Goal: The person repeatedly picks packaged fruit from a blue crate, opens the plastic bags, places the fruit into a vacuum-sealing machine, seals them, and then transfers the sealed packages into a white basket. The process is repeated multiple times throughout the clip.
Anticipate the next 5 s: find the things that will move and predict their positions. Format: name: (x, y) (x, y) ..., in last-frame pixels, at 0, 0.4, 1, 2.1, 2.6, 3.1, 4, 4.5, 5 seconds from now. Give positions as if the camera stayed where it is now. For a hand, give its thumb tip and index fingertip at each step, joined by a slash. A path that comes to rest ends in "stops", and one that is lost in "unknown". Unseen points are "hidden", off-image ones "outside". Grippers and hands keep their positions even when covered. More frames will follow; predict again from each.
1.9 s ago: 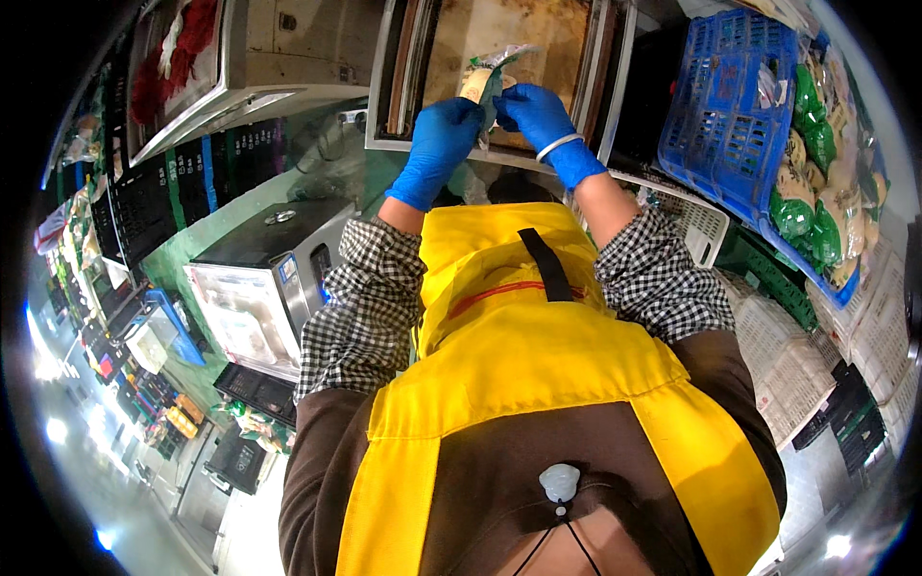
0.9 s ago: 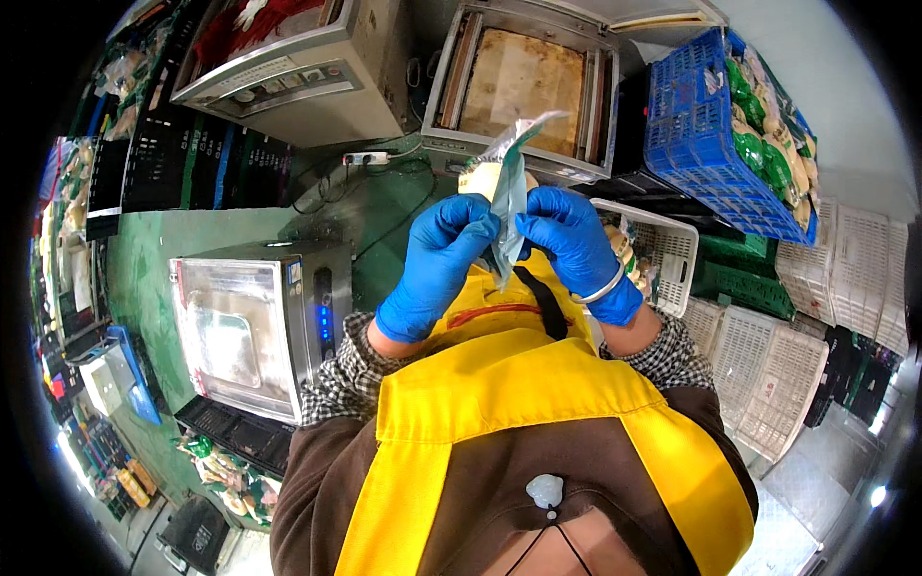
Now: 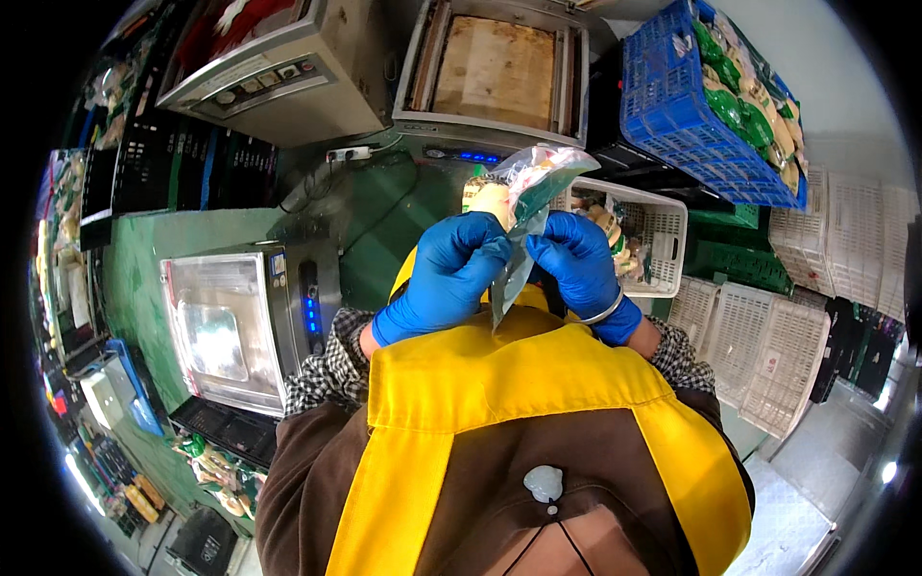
green-and-clear bag of lotus root: (514, 202) (601, 206) (651, 222) (606, 220) (623, 212) stops
left hand: (496, 251)/(502, 256) (568, 238)/(576, 239) (698, 263)/(692, 257) (525, 304)/(522, 306) (492, 309)/(491, 311) (492, 275)/(494, 279) (476, 271)/(480, 273) stops
right hand: (526, 243)/(526, 248) (593, 243)/(585, 238) (625, 265)/(623, 247) (589, 251)/(602, 230) (608, 243)/(625, 231) (548, 213)/(546, 204) (523, 163)/(498, 164) stops

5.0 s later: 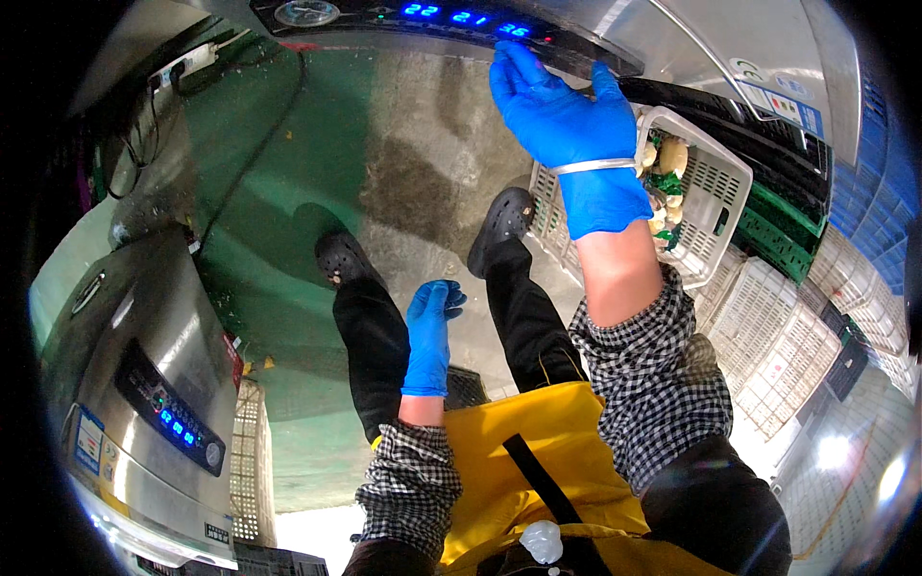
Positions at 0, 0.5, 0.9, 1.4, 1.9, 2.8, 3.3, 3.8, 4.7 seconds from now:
left hand: (439, 284)/(448, 285) (441, 283)/(450, 283) (426, 280)/(442, 281) (450, 324)/(445, 313) (424, 414)/(409, 390) (370, 434)/(364, 414) (429, 410)/(431, 400) (240, 391)/(218, 340) unknown
right hand: (596, 65)/(523, 42) (603, 73)/(511, 56) (514, 120)/(446, 123) (399, 266)/(425, 218) (394, 299)/(393, 303) (342, 383)/(311, 326) (371, 366)/(327, 317) (303, 363)/(295, 329) unknown

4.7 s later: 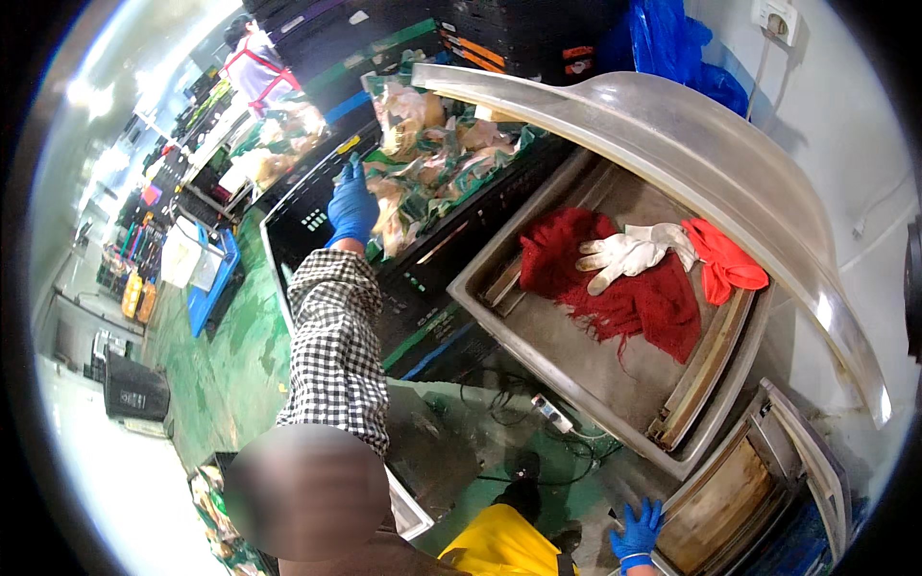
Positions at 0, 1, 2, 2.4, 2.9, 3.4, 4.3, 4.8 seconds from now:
green-and-clear bag of lotus root: hidden (577, 574) (723, 521) (716, 527) (707, 535) stops
left hand: (368, 193)/(357, 157) outside (714, 493)/(722, 485) (748, 493)/(744, 495) (747, 515)/(742, 515) (744, 522)/(735, 511) (754, 521)/(745, 513) (753, 516)/(748, 507)
right hand: (611, 535)/(628, 510) (603, 559)/(648, 507) (723, 562)/(737, 551) (696, 563)/(696, 565) (689, 568)/(693, 560) (690, 564)/(692, 554) (691, 564)/(695, 555) (684, 560)/(687, 555)

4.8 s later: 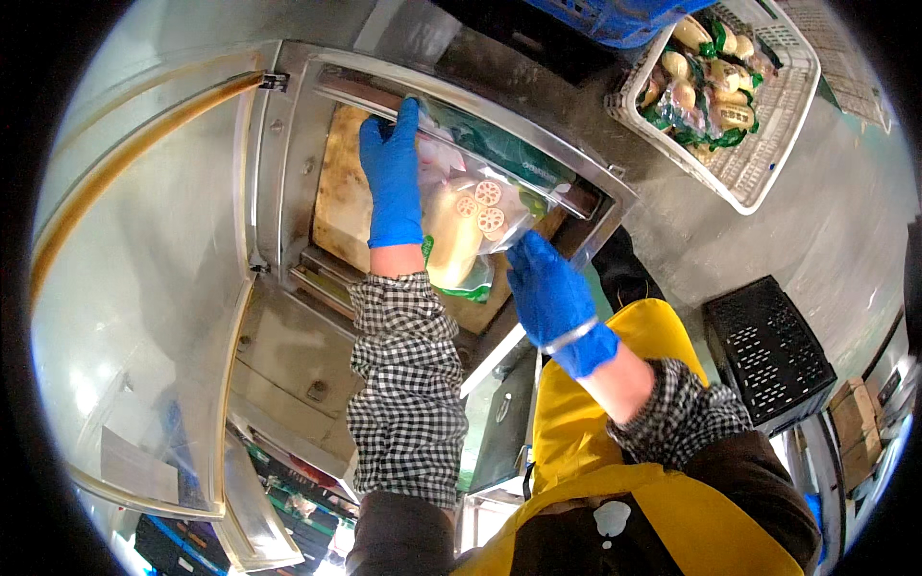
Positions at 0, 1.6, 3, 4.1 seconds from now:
green-and-clear bag of lotus root: (470, 209) (443, 225) stops
clear vacuum sealer lid: (148, 281) (407, 250) (393, 223) (406, 217)
left hand: (409, 105)/(404, 118) (431, 430)/(369, 438) (513, 346)/(448, 358) unknown
right hand: (512, 273)/(514, 245) (590, 186)/outside (544, 193)/(500, 135) (538, 198)/(501, 134)

